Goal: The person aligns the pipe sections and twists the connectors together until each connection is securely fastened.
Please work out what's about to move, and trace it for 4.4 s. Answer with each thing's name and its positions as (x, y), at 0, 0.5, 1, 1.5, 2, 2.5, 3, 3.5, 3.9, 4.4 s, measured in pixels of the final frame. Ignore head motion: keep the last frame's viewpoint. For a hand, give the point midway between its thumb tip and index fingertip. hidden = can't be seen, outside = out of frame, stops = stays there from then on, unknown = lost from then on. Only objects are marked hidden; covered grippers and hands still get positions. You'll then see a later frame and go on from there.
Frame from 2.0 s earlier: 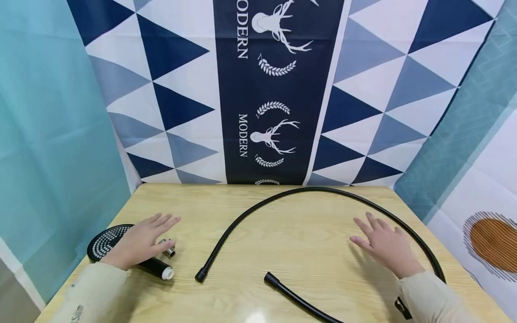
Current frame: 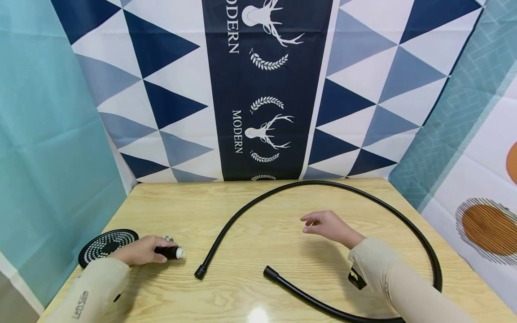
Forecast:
black handheld shower head: (117, 246) (119, 246) (115, 258) (112, 258) (109, 251) (107, 253) (111, 241) (111, 233) (113, 223) (120, 215)
black flexible shower hose: (396, 212) (396, 212) (396, 212) (396, 212) (396, 212) (395, 212) (395, 211) (397, 210) (412, 211) (431, 222)
left hand: (181, 256) (184, 252) (190, 246) (187, 249) (185, 242) (191, 235) (197, 229) (193, 221) (194, 212) (202, 205)
right hand: (310, 225) (285, 226) (272, 230) (263, 236) (229, 259) (213, 267) (215, 273) (211, 242) (239, 208) (249, 199)

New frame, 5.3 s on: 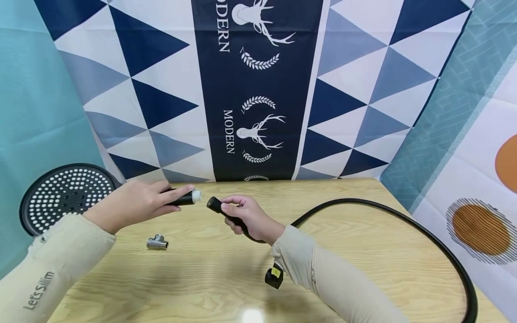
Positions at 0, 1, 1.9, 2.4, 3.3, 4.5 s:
black handheld shower head: (93, 197) (80, 207) (81, 208) (78, 207) (89, 209) (92, 206)
left hand: (194, 199) (183, 222) (185, 221) (186, 219) (190, 224) (192, 219)
right hand: (226, 208) (207, 222) stops

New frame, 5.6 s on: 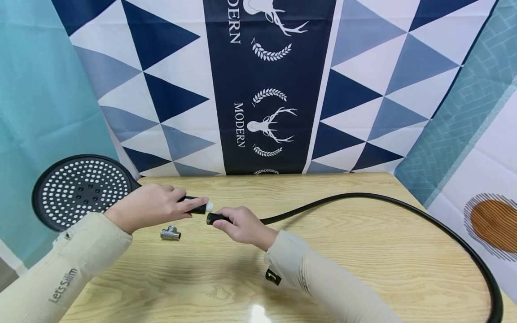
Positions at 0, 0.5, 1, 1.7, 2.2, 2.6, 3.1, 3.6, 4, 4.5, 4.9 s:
black handheld shower head: (107, 196) (98, 196) (98, 196) (98, 198) (94, 202) (96, 198) (102, 198) stops
left hand: (207, 207) (201, 210) (201, 211) (201, 214) (197, 217) (203, 215) (204, 215) (204, 213) (205, 211) (203, 212) (202, 213)
right hand: (223, 223) (224, 214) (220, 215) (216, 218) (213, 221) (216, 219) (221, 218) (226, 211) (223, 217) (221, 216) (219, 220)

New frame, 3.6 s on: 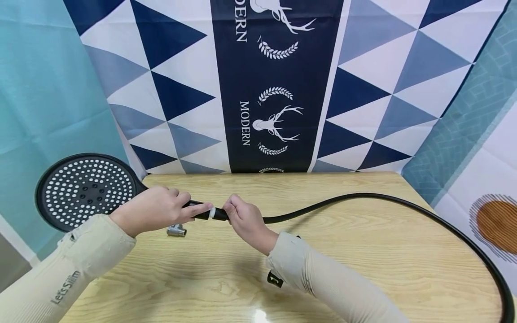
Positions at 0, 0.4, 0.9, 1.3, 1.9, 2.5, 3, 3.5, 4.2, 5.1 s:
right hand: (231, 210) (228, 215) (226, 215) (224, 219) (224, 216) (224, 218) (224, 215) (223, 216) (224, 217) (223, 225)

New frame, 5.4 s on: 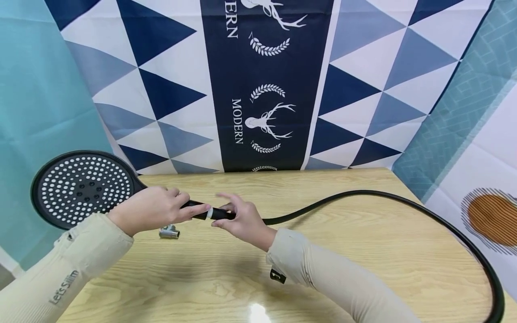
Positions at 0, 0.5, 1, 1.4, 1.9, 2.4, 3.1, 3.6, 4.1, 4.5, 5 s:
black handheld shower head: (109, 194) (113, 191) (116, 191) (117, 191) (114, 190) (116, 191) (118, 191) (116, 189) (116, 190) (120, 188) (124, 187)
left hand: (203, 207) (208, 205) (210, 205) (210, 204) (208, 205) (210, 206) (212, 206) (210, 204) (210, 206) (212, 201) (213, 200)

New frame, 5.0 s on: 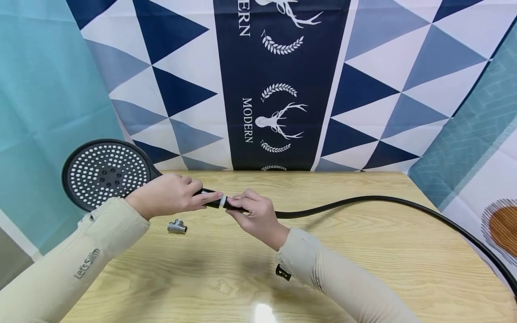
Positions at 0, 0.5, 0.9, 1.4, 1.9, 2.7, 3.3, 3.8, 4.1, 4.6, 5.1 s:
black flexible shower hose: (467, 233) (470, 238) (469, 236) (469, 236) (473, 239) (474, 241) (474, 241) (471, 239) (470, 239) (468, 239) (463, 239)
left hand: (221, 199) (218, 202) (216, 200) (218, 204) (222, 201) (217, 204) (216, 204) (214, 205) stops
right hand: (236, 205) (236, 209) (236, 209) (237, 222) (241, 216) (239, 216) (237, 213) (235, 218) (233, 220) (232, 217) (230, 215)

